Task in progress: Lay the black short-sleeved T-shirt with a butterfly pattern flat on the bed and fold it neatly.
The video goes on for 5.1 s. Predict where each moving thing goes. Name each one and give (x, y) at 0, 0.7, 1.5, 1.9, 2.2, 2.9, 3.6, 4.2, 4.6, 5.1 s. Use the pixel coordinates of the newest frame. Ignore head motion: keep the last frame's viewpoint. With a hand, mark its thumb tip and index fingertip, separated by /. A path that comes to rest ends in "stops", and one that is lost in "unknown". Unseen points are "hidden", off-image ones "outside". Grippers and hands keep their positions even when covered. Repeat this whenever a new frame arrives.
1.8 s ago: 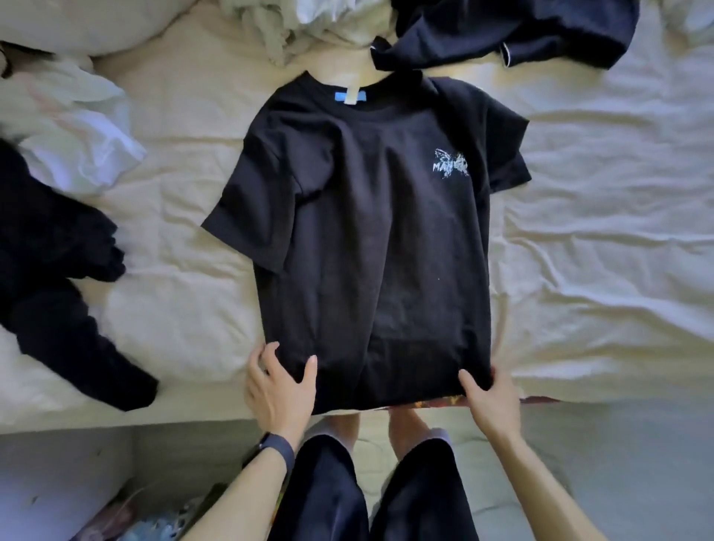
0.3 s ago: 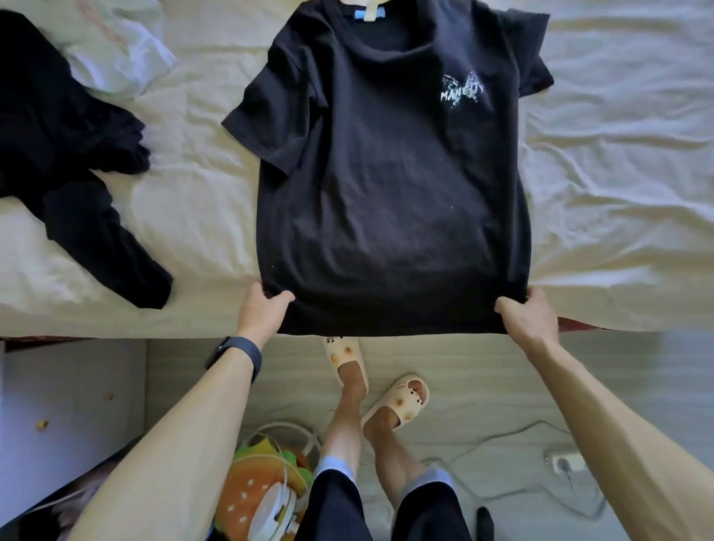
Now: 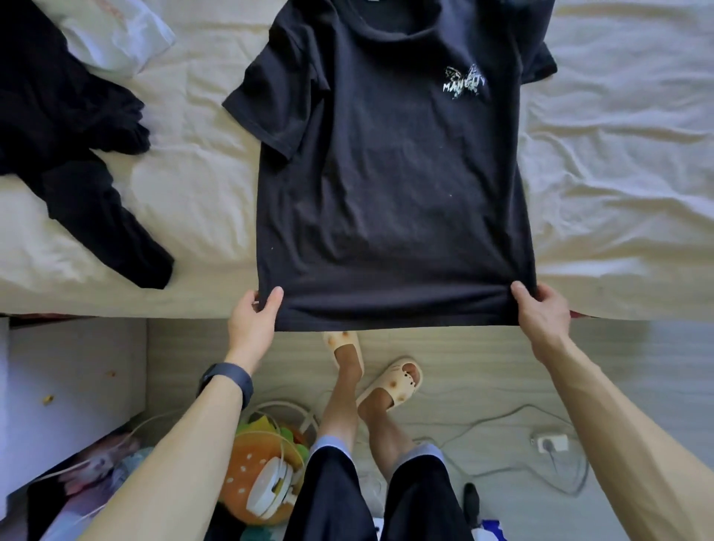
black T-shirt with butterfly print: (393, 162) (399, 166) (392, 138) (390, 127) (396, 110) (396, 114) (364, 78) (353, 109) (348, 107) (380, 129)
left hand: (275, 288)/(274, 304) (313, 204)/(296, 179) (322, 7)/(311, 6) outside/(301, 0) outside (306, 90)/(253, 72) (141, 17)/(128, 18) (214, 95)/(209, 105) (187, 102)/(194, 123) (309, 92)/(310, 72)
right hand: (517, 282)/(515, 294) (493, 212)/(496, 199) (447, 9)/outside (452, 11)/outside outside (396, 80)/(406, 45) (342, 122)/(341, 88) (200, 54)/(188, 29) (190, 48)/(183, 43) (368, 18)/(341, 13)

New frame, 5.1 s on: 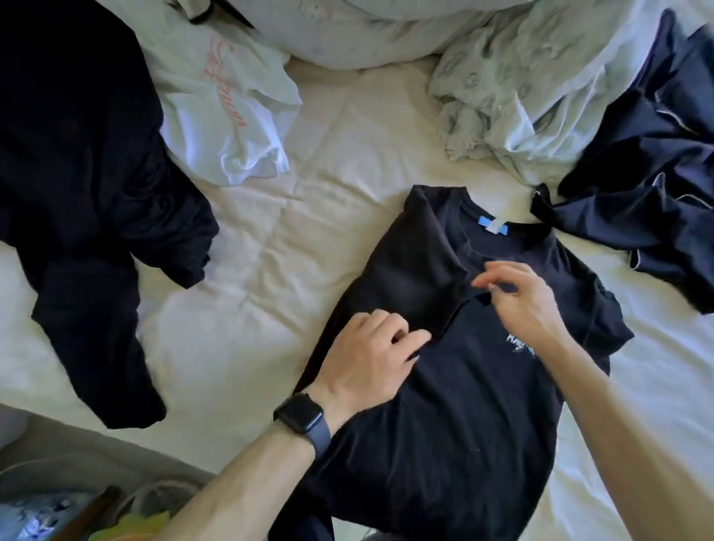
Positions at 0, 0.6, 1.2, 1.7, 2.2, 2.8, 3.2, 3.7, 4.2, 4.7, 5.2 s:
black T-shirt with butterfly print: (446, 363) (440, 362) (443, 363) (444, 365) (444, 365) (492, 376) (518, 391) (527, 395) (513, 391) (526, 391) (534, 396)
left hand: (413, 353)/(422, 331) (333, 287)/(337, 268) (345, 275)/(337, 269) (398, 248)/(405, 209) (495, 355)/(518, 315) (611, 322)/(599, 289) (628, 336)/(616, 328) (676, 308)/(662, 306) (652, 326)/(634, 316) (665, 330)/(652, 328) (657, 334)/(656, 343)
right hand: (494, 290)/(475, 282) (401, 189)/(404, 201) (422, 260)/(450, 243) (399, 349)/(427, 317) (566, 394)/(580, 389) (643, 414)/(628, 412) (622, 381)/(614, 381) (641, 392)/(635, 391) (628, 379)/(623, 384) (625, 402)/(615, 402) (628, 398)/(618, 403)

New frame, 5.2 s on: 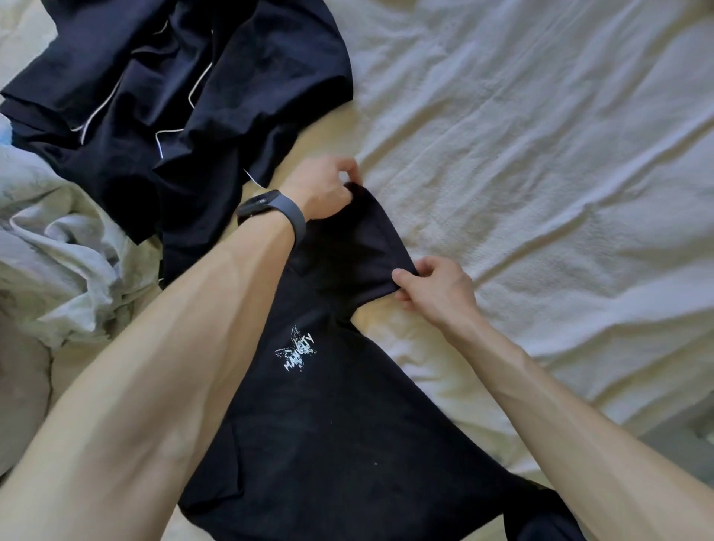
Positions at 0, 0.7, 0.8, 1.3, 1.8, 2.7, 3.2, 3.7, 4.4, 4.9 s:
black T-shirt with butterfly print: (318, 407) (303, 430) (300, 442) (303, 451) (296, 430) (303, 429) (298, 438) (293, 438) (304, 431) (301, 426)
left hand: (342, 187)/(356, 188) (267, 189)/(304, 166) (221, 234)/(255, 196) (230, 358)/(217, 327) (235, 238)/(234, 255) (252, 347)/(230, 310) (227, 366)/(231, 336) (239, 359)/(246, 336) (266, 255)/(250, 248) (246, 335)/(236, 337)
right hand: (398, 267)/(401, 280) (386, 263)/(392, 243) (351, 307)/(351, 277) (310, 383)/(330, 375) (339, 322)/(339, 325) (283, 385)/(306, 370) (330, 397)/(331, 394) (324, 362)/(340, 365) (317, 332)/(333, 337) (313, 379)/(323, 395)

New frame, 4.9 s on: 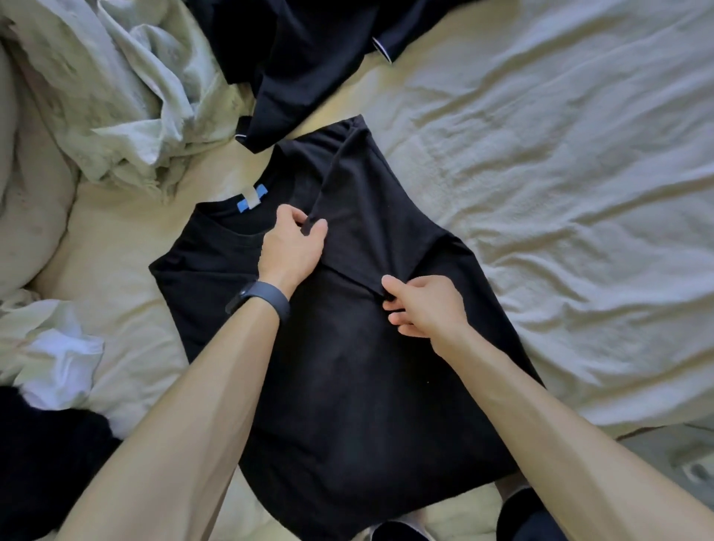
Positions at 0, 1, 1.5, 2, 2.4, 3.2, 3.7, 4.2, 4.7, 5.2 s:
black T-shirt with butterfly print: (351, 329) (342, 333) (349, 348) (343, 368) (340, 404) (347, 382) (345, 399) (346, 372) (341, 468) outside
left hand: (321, 216)/(305, 219) (376, 319)/(362, 281) (310, 520)/(303, 523) (302, 523)/(293, 524) outside (314, 529)/(312, 528) outside (308, 529)/(307, 525) outside outside
right hand: (387, 278)/(389, 299) (412, 331)/(416, 277) (544, 438)/(579, 420) (530, 445)/(537, 432) (566, 468)/(559, 465) (555, 451)/(557, 454) (567, 458)/(568, 468) (527, 457)/(537, 437) outside/(583, 524) outside

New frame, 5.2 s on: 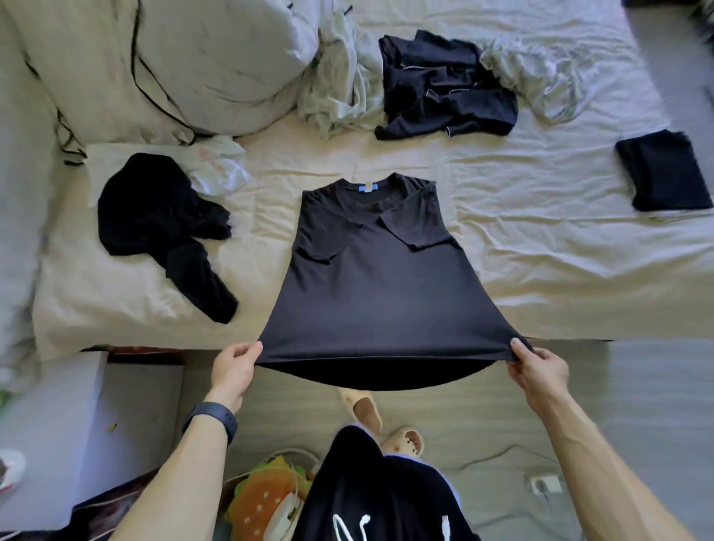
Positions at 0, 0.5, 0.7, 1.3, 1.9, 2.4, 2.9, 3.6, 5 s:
black T-shirt with butterfly print: (382, 273) (383, 308) (386, 307) (389, 315) (384, 318) (375, 259) (377, 241) (379, 241) (374, 248)
left hand: (259, 343)/(257, 348) (275, 394)/(258, 412) (268, 394)/(267, 404) (249, 396)/(244, 392) (252, 393)/(261, 377) (257, 266)/(261, 273) (281, 211)/(283, 217) (288, 207)/(289, 215) (286, 302)/(284, 308)
right hand: (513, 344)/(514, 351) (515, 382)/(521, 387) (522, 380)/(527, 386) (537, 390)/(551, 394) (531, 383)/(523, 353) (501, 253)/(500, 254) (467, 200)/(465, 208) (458, 195)/(458, 203) (471, 285)/(477, 286)

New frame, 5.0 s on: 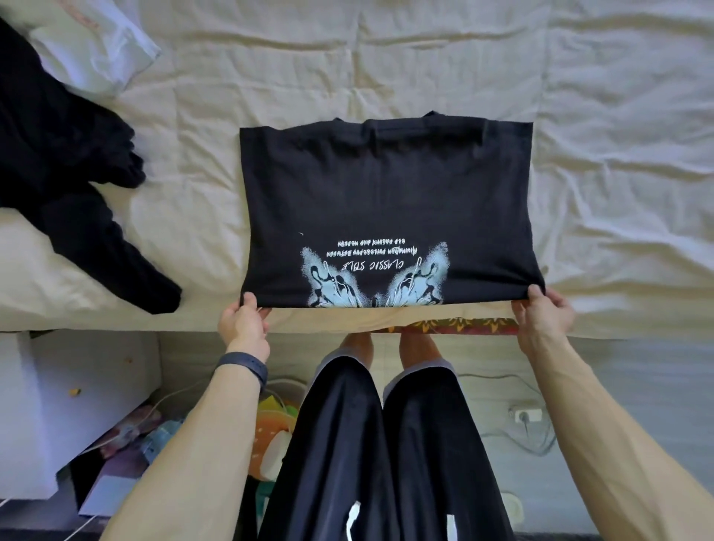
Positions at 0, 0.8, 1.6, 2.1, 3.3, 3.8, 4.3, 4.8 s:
black T-shirt with butterfly print: (388, 214) (383, 210) (383, 210) (386, 205) (317, 211) (299, 217) (302, 211) (304, 208)
left hand: (251, 296)/(251, 299) (307, 214)/(294, 183) (389, 230)/(381, 191) (507, 283)/(512, 253) (294, 282)/(296, 282) (256, 292)/(262, 294) (259, 288)/(262, 291) (253, 172)/(238, 172)
right hand: (530, 289)/(539, 291) (441, 216)/(461, 186) (520, 168)/(556, 143) (534, 201)/(531, 205) (341, 157)/(347, 153) (278, 174)/(292, 160) (255, 176)/(261, 165) (356, 198)/(360, 187)

